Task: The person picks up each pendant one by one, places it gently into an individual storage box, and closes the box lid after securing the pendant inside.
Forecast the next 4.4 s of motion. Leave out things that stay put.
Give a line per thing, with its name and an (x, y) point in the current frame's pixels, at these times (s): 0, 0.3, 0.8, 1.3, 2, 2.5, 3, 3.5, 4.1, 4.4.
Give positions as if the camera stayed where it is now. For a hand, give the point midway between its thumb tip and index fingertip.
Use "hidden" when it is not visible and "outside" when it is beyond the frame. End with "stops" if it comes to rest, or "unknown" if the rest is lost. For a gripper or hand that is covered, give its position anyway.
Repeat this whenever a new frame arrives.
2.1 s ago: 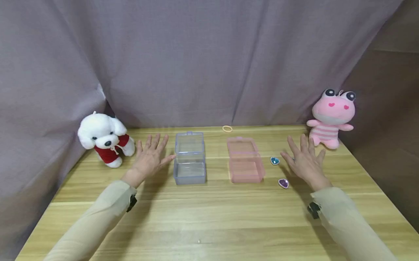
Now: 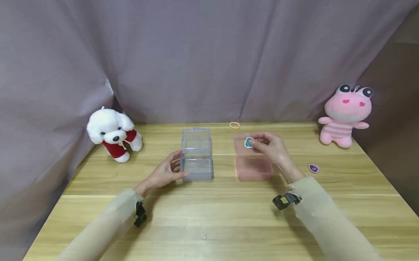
blue gem pendant: (249, 143) (207, 153) (188, 164) (187, 171) (188, 175) stops
right hand: (256, 140) (215, 149) (197, 160) (194, 169) (196, 171) (196, 165) (250, 140) (293, 153) (292, 158) (291, 159)

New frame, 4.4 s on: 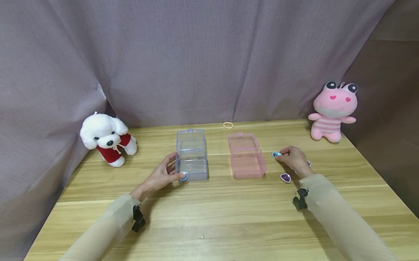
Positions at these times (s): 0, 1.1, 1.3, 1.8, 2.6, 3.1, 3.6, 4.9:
blue gem pendant: (277, 154) (277, 138) (268, 134) (223, 136) (184, 158) (182, 165) stops
right hand: (284, 156) (284, 138) (275, 133) (233, 135) (194, 156) (191, 162) (192, 163) (199, 153)

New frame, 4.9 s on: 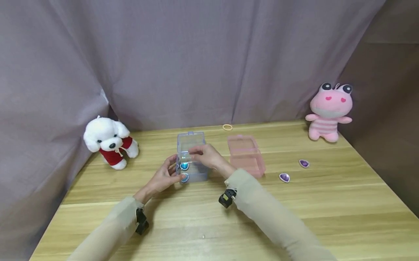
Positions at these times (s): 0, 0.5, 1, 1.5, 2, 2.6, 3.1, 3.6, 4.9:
purple gem pendant: (304, 163) (304, 163) (304, 163) (303, 162) (303, 162) (304, 162) (269, 148) (242, 158) (238, 173)
left hand: (188, 164) (203, 158) (238, 163) (240, 161) (243, 160) stops
right hand: (198, 154) (257, 140) (301, 149) (310, 158) (308, 159) (307, 159) (275, 146) (249, 156) (247, 169)

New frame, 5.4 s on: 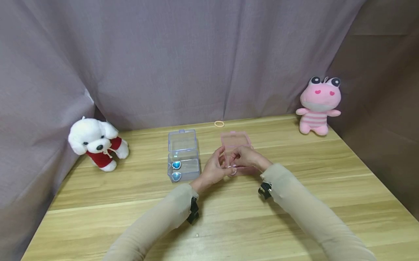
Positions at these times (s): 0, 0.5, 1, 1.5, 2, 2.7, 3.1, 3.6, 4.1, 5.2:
purple gem pendant: (276, 172) (276, 172) (276, 172) (277, 172) (276, 172) (267, 148) (244, 146) (232, 155) (228, 159) (230, 159)

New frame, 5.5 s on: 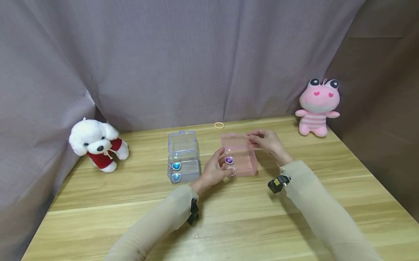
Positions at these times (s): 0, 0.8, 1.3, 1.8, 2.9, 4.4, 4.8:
left hand: (236, 159) (236, 159) (236, 159) (236, 161) (235, 160) (231, 154) (189, 147)
right hand: (255, 138) (255, 137) (260, 146) (261, 155) (260, 156) (264, 151) (252, 134)

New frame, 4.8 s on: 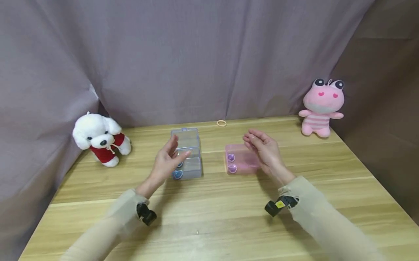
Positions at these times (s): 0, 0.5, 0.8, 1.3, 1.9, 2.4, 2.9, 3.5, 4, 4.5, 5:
left hand: (191, 145) (180, 162) (181, 162) (184, 162) (183, 162) (183, 162) (182, 162) (182, 162) (182, 162) (181, 160) (181, 158)
right hand: (255, 133) (211, 132) unknown

